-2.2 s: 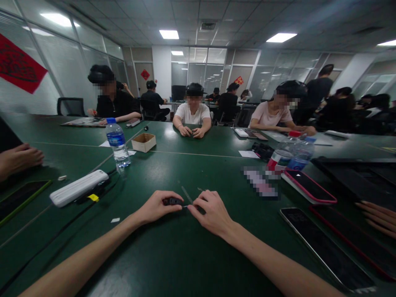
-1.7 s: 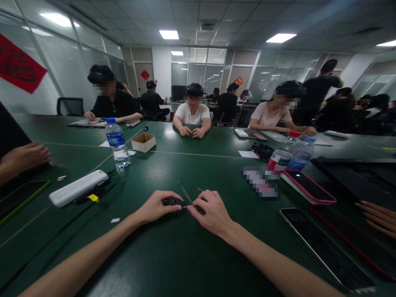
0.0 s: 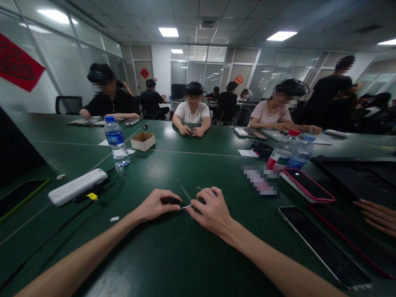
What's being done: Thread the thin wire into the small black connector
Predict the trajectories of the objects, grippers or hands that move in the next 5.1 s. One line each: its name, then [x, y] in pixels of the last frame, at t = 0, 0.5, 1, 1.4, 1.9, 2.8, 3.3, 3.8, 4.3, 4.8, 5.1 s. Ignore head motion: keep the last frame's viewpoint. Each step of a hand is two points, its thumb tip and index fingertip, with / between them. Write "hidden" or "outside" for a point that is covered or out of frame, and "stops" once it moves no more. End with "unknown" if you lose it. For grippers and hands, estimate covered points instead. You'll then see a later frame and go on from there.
small black connector: [171, 200] [169, 194] [169, 194] [169, 195] [169, 197] [171, 196] [171, 196] [173, 199] [175, 203] [173, 207] [174, 208]
thin metal wire tool with black handle: [192, 205] [180, 226] [185, 219] [188, 218] [188, 214] [193, 199] [194, 199] [194, 200] [195, 204] [195, 208] [193, 210]
left hand: [180, 207]/[182, 202] [179, 199]/[180, 195] [178, 199]/[180, 194] [178, 201]/[180, 194] [178, 201]/[180, 193] [176, 197]/[182, 191] [177, 199]/[182, 192] [176, 200]/[182, 192] [176, 203]/[183, 198] [179, 211]/[184, 205] [180, 211]/[186, 205]
right hand: [190, 207]/[193, 204] [176, 232]/[182, 224] [180, 221]/[186, 219] [182, 216]/[189, 221] [183, 213]/[191, 218] [194, 203]/[189, 195] [194, 203]/[189, 196] [195, 204]/[190, 196] [195, 210]/[191, 200] [196, 213]/[191, 206] [193, 215]/[187, 211]

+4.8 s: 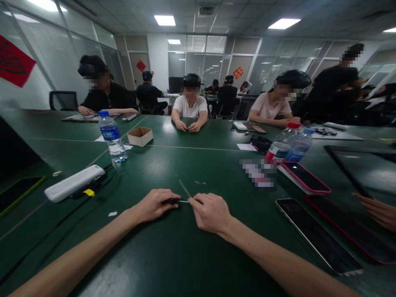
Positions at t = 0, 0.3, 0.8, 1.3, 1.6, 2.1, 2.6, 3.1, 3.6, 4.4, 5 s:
small black connector: [171, 201] [172, 202] [169, 189] [165, 185] [165, 185] [165, 187] [168, 188] [166, 189] [167, 191] [167, 190] [169, 193]
thin metal wire tool with black handle: [193, 202] [191, 204] [191, 195] [186, 198] [185, 198] [187, 198] stops
left hand: [177, 205]/[182, 199] [177, 205]/[184, 199] [175, 193]/[178, 187] [166, 188]/[173, 186] [167, 189]/[173, 185] [171, 192]/[175, 186] [175, 192]/[177, 187] stops
right hand: [193, 206]/[189, 200] [190, 209]/[185, 205] [192, 198]/[185, 190] [185, 201]/[182, 193] [185, 202]/[183, 195] [186, 200]/[184, 198] stops

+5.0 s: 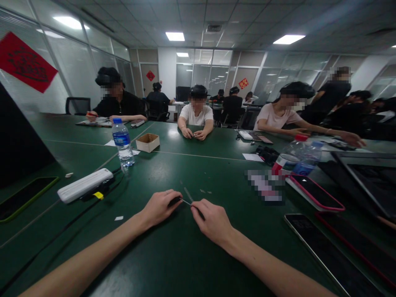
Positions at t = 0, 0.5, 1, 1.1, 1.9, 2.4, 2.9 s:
thin metal wire tool with black handle: [195, 207] [194, 206] [195, 205] [195, 205] [172, 260] [197, 207] [196, 207]
left hand: [181, 201]/[182, 198] [180, 200]/[182, 196] [181, 201]/[182, 197] [181, 201]/[182, 197] [184, 210]/[186, 208] [184, 205]/[186, 204] [183, 205]/[186, 203]
right hand: [194, 208]/[191, 205] [193, 209]/[190, 201] [193, 208]/[191, 203] [194, 208]/[191, 204] [174, 259]/[178, 252] [195, 208]/[195, 209] [195, 207]/[195, 208]

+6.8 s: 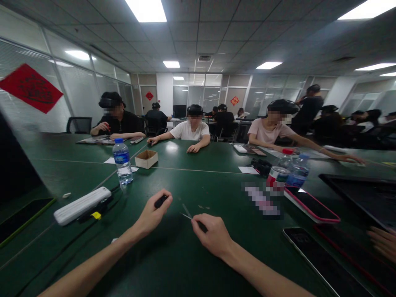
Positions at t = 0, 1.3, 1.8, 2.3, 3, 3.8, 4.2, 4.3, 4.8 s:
small black connector: [161, 201] hidden hidden [122, 209] [171, 221] [172, 226] [173, 227] [172, 227] [172, 231]
thin metal wire tool with black handle: [196, 221] [194, 221] [194, 223] [197, 220] [195, 225] [194, 227] [193, 228] [193, 228] [193, 231]
right hand: [194, 220]/[191, 222] [191, 221]/[188, 222] [192, 223]/[189, 224] [195, 218]/[192, 222] [194, 226]/[191, 227] [192, 227]/[191, 229] [192, 228]/[191, 230] [192, 229]/[191, 230] [193, 233]/[191, 234]

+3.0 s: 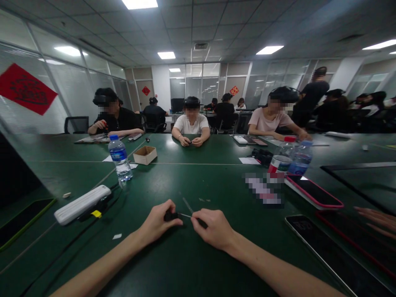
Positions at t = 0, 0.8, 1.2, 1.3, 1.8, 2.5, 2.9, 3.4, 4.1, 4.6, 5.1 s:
small black connector: [171, 216] [173, 221] [173, 221] [173, 221] [172, 225] stops
thin metal wire tool with black handle: [195, 219] [194, 220] [194, 222] [193, 222] [193, 225] [194, 229] [194, 228] [193, 225] stops
left hand: [181, 220]/[172, 214] [181, 219]/[178, 219] [181, 219]/[176, 221] [180, 219]/[176, 221] [181, 224]/[177, 225] stops
right hand: [194, 220]/[191, 220] [192, 221]/[192, 223] [192, 222]/[191, 223] [192, 223]/[191, 224] [193, 226]/[192, 228] [192, 231]/[193, 232] [194, 227]/[195, 229] [194, 224]/[196, 227] stops

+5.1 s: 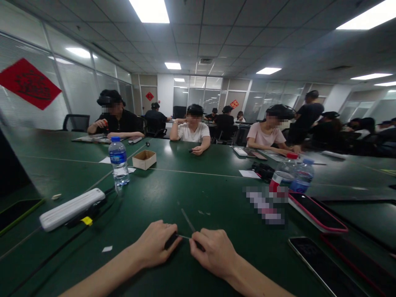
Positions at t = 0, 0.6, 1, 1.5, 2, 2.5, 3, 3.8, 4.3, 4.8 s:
thin metal wire tool with black handle: [193, 241] [192, 238] [193, 237] [193, 239] [193, 240] [193, 241] [193, 241] [186, 257] [191, 241] [191, 225]
right hand: [193, 240]/[195, 243] [192, 238]/[194, 242] [192, 236]/[194, 240] [191, 239]/[193, 242] [192, 240]/[192, 243] [192, 240]/[192, 243] [192, 242]/[192, 242] [187, 258]/[189, 259] [192, 243]/[190, 240] [196, 233]/[190, 222]

